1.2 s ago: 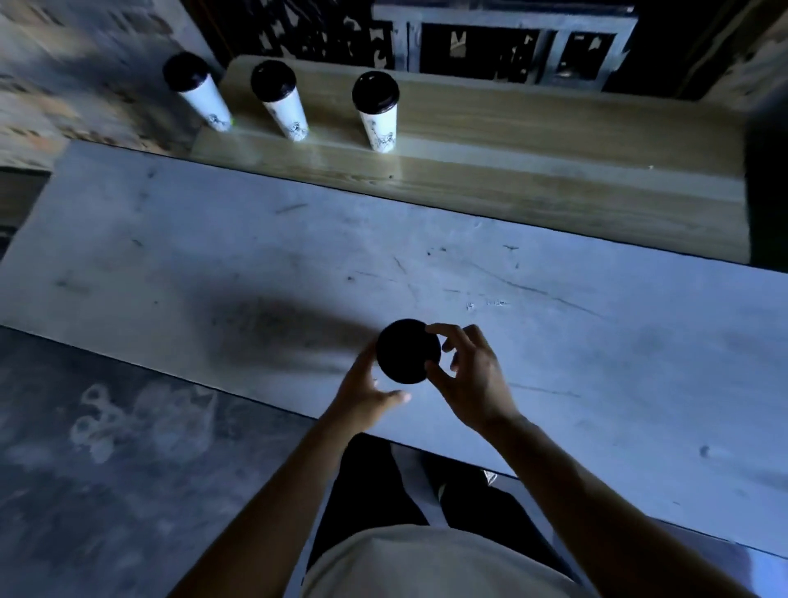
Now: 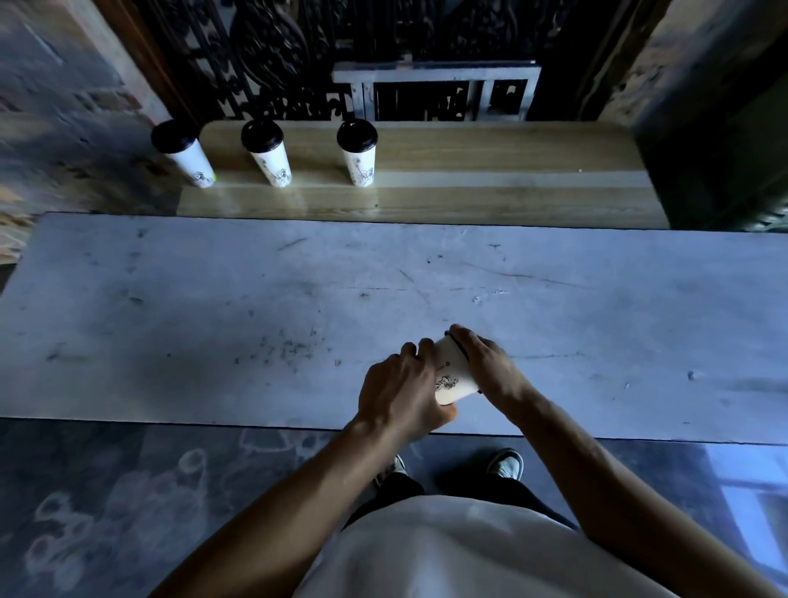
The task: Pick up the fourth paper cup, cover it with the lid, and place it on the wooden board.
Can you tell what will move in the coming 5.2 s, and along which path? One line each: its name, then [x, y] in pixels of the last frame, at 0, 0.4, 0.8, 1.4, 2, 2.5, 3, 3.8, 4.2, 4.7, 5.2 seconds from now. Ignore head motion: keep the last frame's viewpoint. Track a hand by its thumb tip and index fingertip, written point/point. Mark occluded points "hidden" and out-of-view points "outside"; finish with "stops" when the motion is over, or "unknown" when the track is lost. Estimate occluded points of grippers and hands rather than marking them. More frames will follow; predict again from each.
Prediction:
white printed paper cup: [448, 374] [450, 365] [454, 350] [439, 352] [440, 346] [438, 332] [444, 330] [435, 323] [432, 318] stops
black plastic cup lid: [459, 346] [463, 337] [467, 325] [443, 297] [438, 288] [436, 276] [443, 276] [436, 268] [428, 263] stops
left hand: [443, 394]/[425, 355] [455, 389]/[430, 351] [467, 376]/[434, 341] [412, 311]/[438, 327] [411, 324]/[403, 317] [417, 334]/[413, 321] [416, 332]/[421, 321] [410, 322]/[408, 314] [403, 321]/[406, 309] [417, 315]/[406, 310] [416, 316]/[407, 306]
right hand: [455, 331]/[441, 344] [456, 320]/[439, 322] [468, 302]/[444, 307] [466, 353]/[444, 341] [467, 343]/[445, 335] [467, 335]/[452, 314] [467, 334]/[451, 319] [456, 330]/[441, 311] [465, 325]/[458, 310] [457, 334]/[456, 306] [460, 330]/[461, 305]

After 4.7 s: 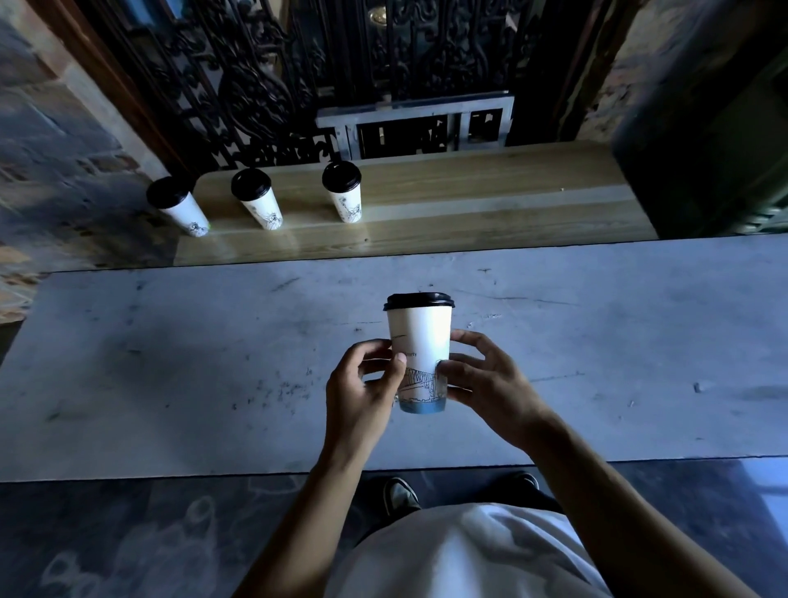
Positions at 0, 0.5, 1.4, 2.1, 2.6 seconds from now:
white printed paper cup: [421, 356] [422, 353] [417, 354] [424, 351] [447, 336]
black plastic cup lid: [419, 300] [417, 299] [413, 300] [421, 295] [441, 292]
left hand: [401, 355]/[392, 349] [402, 354]/[393, 345] [387, 354]/[388, 345] [392, 355]/[392, 341] [430, 347]/[424, 329]
right hand: [444, 370]/[442, 340] [449, 364]/[448, 338] [455, 364]/[441, 339] [450, 361]/[445, 330] [473, 341]/[460, 316]

